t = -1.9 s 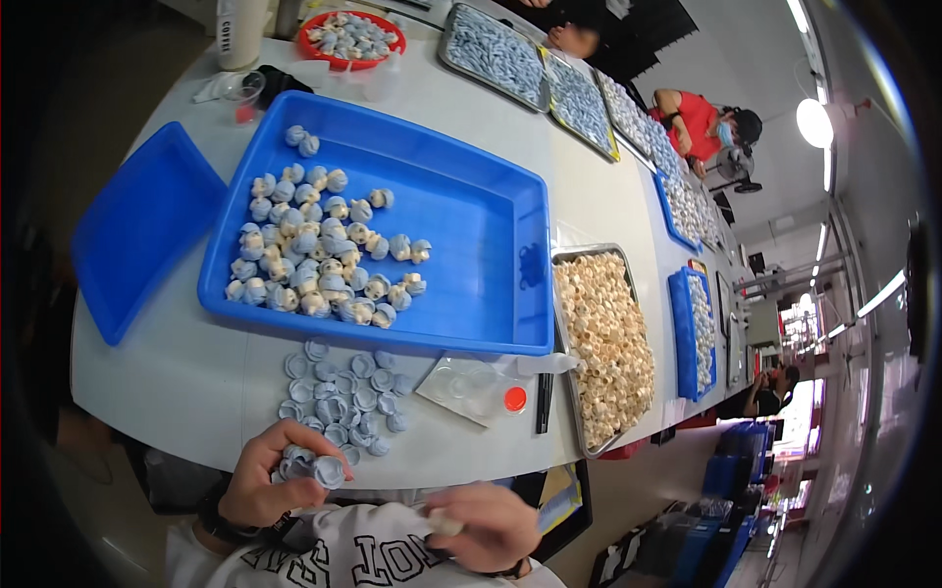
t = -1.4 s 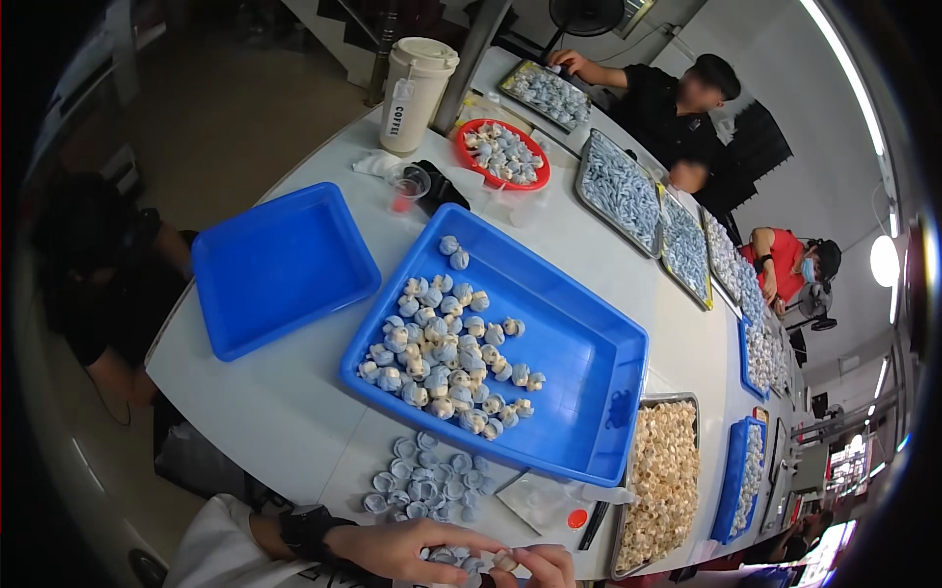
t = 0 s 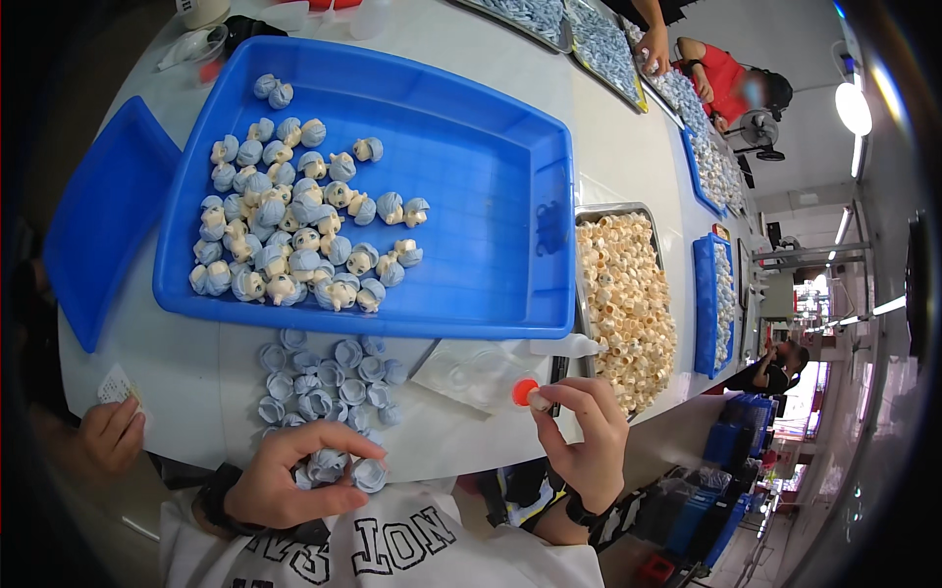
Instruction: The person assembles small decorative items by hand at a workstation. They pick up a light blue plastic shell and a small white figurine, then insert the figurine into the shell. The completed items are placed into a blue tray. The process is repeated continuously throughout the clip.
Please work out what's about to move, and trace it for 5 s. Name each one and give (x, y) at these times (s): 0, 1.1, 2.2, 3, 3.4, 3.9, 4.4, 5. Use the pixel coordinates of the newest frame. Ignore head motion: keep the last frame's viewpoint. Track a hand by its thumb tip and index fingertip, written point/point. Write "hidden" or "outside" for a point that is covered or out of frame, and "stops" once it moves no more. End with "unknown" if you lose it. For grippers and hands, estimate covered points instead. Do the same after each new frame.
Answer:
small white figurine head: (539, 400) (406, 493) (415, 504) hidden hidden hidden hidden hidden
small white figurine head: hidden hidden hidden hidden hidden hidden (679, 288) (424, 500)
handful of light blue plastic shells: (324, 467) (358, 480) (369, 496) (310, 467) (322, 457) (328, 457) (337, 458) (366, 490)
light blue plastic shell: (368, 475) (398, 475) (396, 502) hidden hidden hidden hidden hidden
left hand: (364, 500)/(375, 456) (387, 496)/(401, 448) (399, 524)/(410, 492) (307, 440)/(359, 432) (308, 426)/(343, 422) (326, 442)/(353, 429) (338, 434)/(384, 435) (396, 504)/(411, 490)
right hand: (545, 412)/(549, 393) (417, 512)/(409, 487) (387, 529)/(404, 475) (416, 455)/(420, 425) (630, 352)/(647, 330) (610, 287)/(620, 271) (676, 300)/(684, 284) (404, 513)/(432, 478)

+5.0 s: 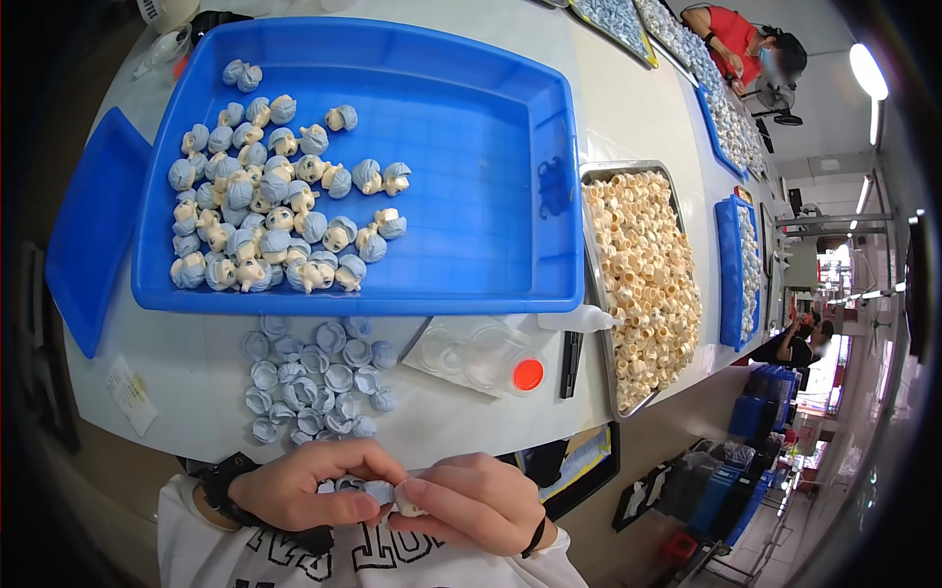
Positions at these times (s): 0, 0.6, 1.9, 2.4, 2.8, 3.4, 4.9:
small white figurine head: (409, 500) (551, 385) (434, 500) (396, 480) (373, 453) (396, 480) hidden
handful of light blue plastic shells: (347, 488) (326, 455) (337, 453) (342, 464) hidden hidden (321, 478)
light blue plastic shell: (378, 492) (355, 458) (383, 451) (384, 465) (383, 472) (380, 481) hidden
left hand: (376, 505)/(399, 487) (341, 460)/(376, 445) (362, 448)/(397, 437) (386, 481)/(392, 451) (351, 430)/(362, 446) (368, 475)/(389, 474) (364, 529)/(366, 483)
right hand: (392, 512)/(414, 478) (547, 401)/(562, 374) (420, 509)/(444, 486) (397, 491)/(403, 469) (362, 470)/(372, 421) (354, 498)/(378, 440) (385, 507)/(350, 498)

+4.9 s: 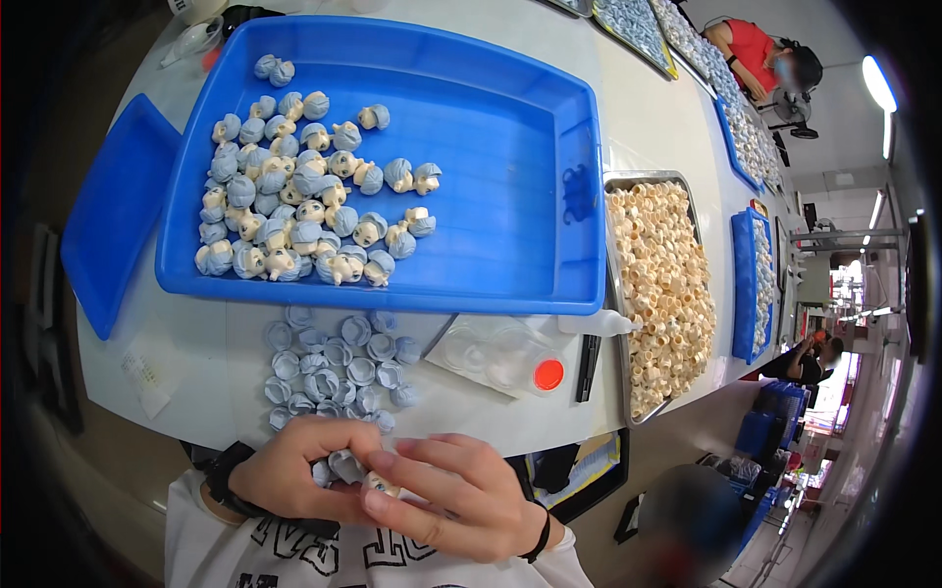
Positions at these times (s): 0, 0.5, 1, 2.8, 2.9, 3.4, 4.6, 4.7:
small white figurine head: (381, 484) (403, 458) (569, 385) (426, 473) (422, 472) (414, 489) hidden hidden
handful of light blue plastic shells: (339, 469) (360, 462) (351, 445) (360, 464) (358, 464) (361, 481) (370, 450) (383, 455)
light blue plastic shell: hidden hidden (376, 441) (411, 471) (410, 469) (393, 484) (379, 196) (379, 196)
left hand: (378, 522)/(384, 476) (403, 478)/(415, 437) (366, 454)/(397, 400) (413, 500)/(415, 420) (409, 488)/(420, 431) (398, 508)/(409, 475) (370, 445)/(405, 448) (386, 455)/(418, 455)
right hand: (401, 500)/(369, 489) (404, 475)/(415, 443) (570, 396)/(580, 368) (401, 498)/(414, 441) (396, 490)/(412, 437) (394, 519)/(414, 449) (654, 439)/(664, 429) (521, 496)/(519, 486)

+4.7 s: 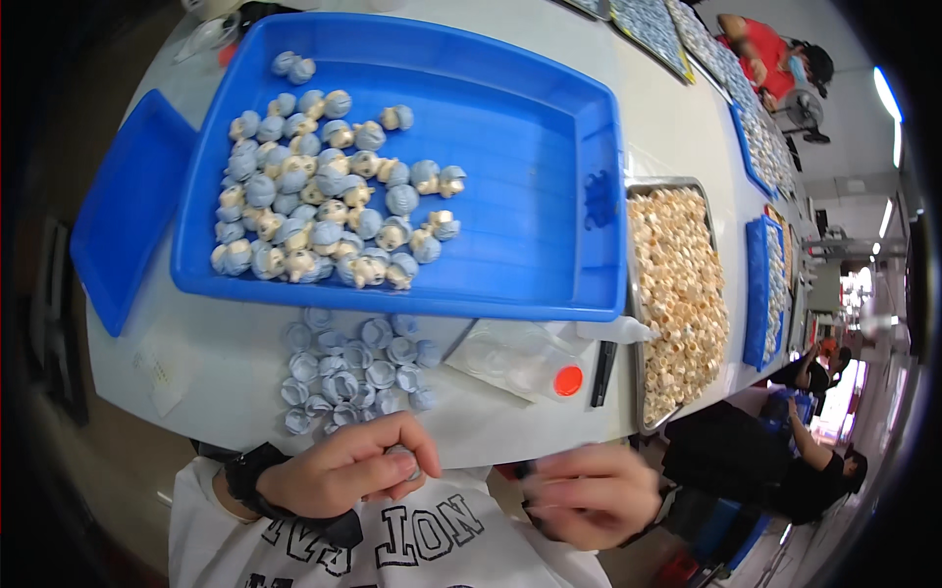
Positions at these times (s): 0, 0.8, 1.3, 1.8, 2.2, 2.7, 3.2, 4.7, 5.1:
small white figurine head: hidden (586, 393) (579, 393) (482, 495) (445, 477) (447, 482) hidden hidden hidden
handful of light blue plastic shells: (402, 462) (376, 484) (362, 475) (368, 476) (366, 469) (374, 471) (335, 430) (389, 478) (385, 490)
light blue plastic shell: hidden (404, 486) (411, 469) (445, 481) (430, 475) (434, 475) hidden hidden hidden
left hand: (406, 462)/(437, 461) (413, 498)/(438, 470) (415, 482)/(440, 454) (437, 514)/(443, 457) (430, 502)/(431, 441) (434, 490)/(440, 455) (319, 341)/(397, 371) (407, 508)/(435, 491) (423, 539)/(432, 507)
right hand: (539, 503)/(539, 493) (579, 406)/(595, 381) (575, 406)/(598, 389) (486, 499)/(500, 479) (438, 508)/(451, 461) (419, 496)/(443, 454) unknown

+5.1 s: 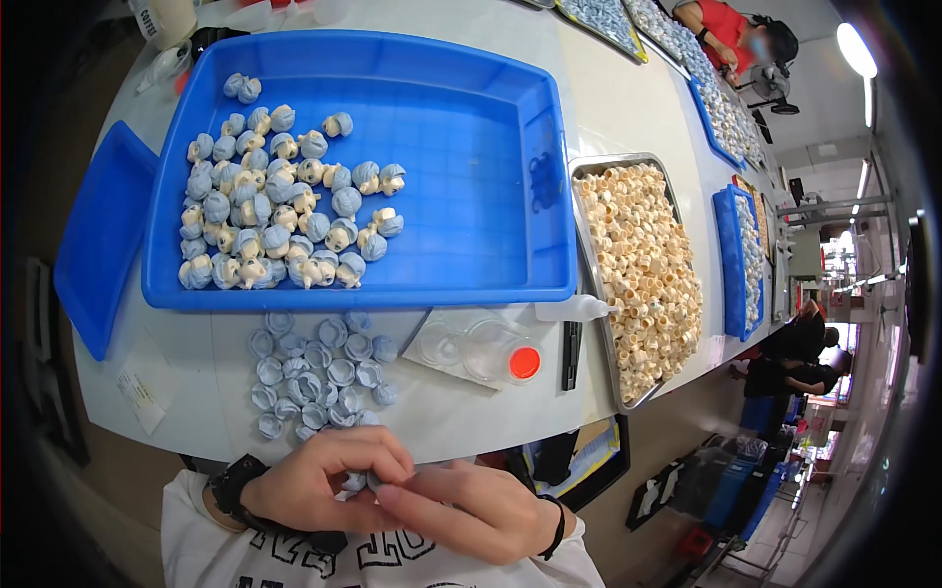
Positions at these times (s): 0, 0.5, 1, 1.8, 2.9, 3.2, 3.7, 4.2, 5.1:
small white figurine head: hidden (399, 485) (545, 379) (542, 379) (416, 454) (423, 457) (408, 467) hidden hidden
handful of light blue plastic shells: (355, 481) (356, 473) (355, 454) hidden hidden hidden hidden hidden hidden
light blue plastic shell: hidden hidden (384, 453) (378, 437) (401, 443) (409, 451) (393, 459) hidden hidden
light blue plastic shell: hidden hidden hidden hidden hidden hidden hidden (293, 411) (351, 444)
left hand: (395, 528)/(401, 495) (397, 506)/(401, 493) (387, 479)/(407, 427) (363, 451)/(392, 415) (391, 454)/(401, 389) (395, 453)/(411, 403) (385, 457)/(413, 456) (283, 411)/(311, 375) (374, 533)/(397, 486)
right hand: (410, 518)/(388, 488) (407, 502)/(405, 488) (552, 397)/(559, 369) (540, 394)/(555, 375) (386, 460)/(409, 414) (399, 467)/(415, 424) (375, 491)/(394, 422) (701, 320)/(709, 296) (500, 507)/(522, 486)

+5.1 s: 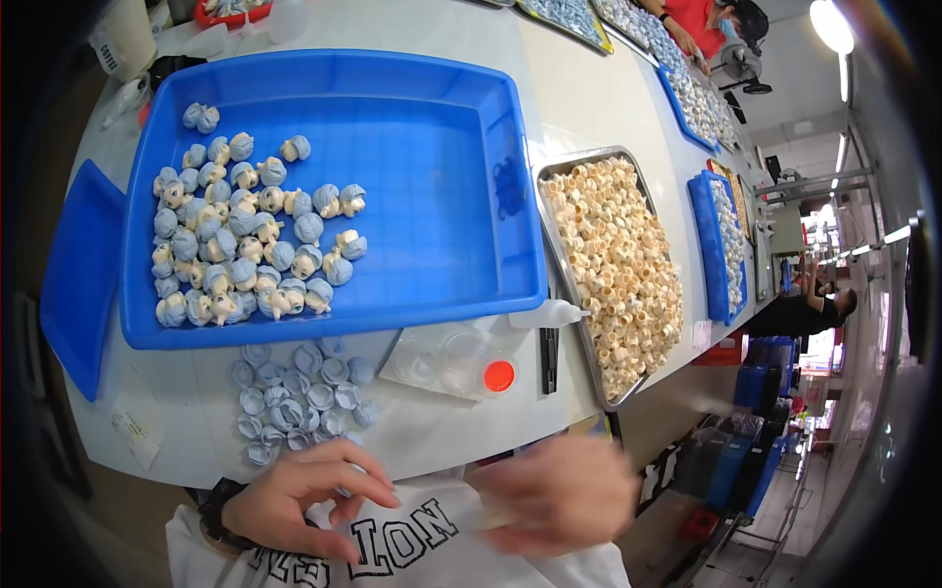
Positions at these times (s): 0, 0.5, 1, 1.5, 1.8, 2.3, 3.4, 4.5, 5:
small white figurine head: hidden (377, 517) (538, 382) (513, 383) (512, 385) (513, 384) (409, 479) (398, 492) hidden
light blue plastic shell: (335, 468) (366, 479) (346, 449) (353, 444) (366, 451) (374, 461) (391, 479) (383, 495) hidden
left hand: (366, 552)/(384, 505) (378, 535)/(382, 516) (337, 458)/(374, 426) (351, 471)/(364, 414) (359, 478)/(365, 421) (367, 487)/(370, 436) (382, 502)/(389, 454) (384, 502)/(382, 430) (199, 479)/(163, 339)
right hand: (486, 518)/(502, 499) (399, 533)/(392, 499) (532, 397)/(547, 368) (511, 398)/(523, 368) (507, 398)/(522, 371) (509, 399)/(527, 375) (415, 494)/(412, 460) (376, 525)/(384, 463) (373, 461)/(362, 417)

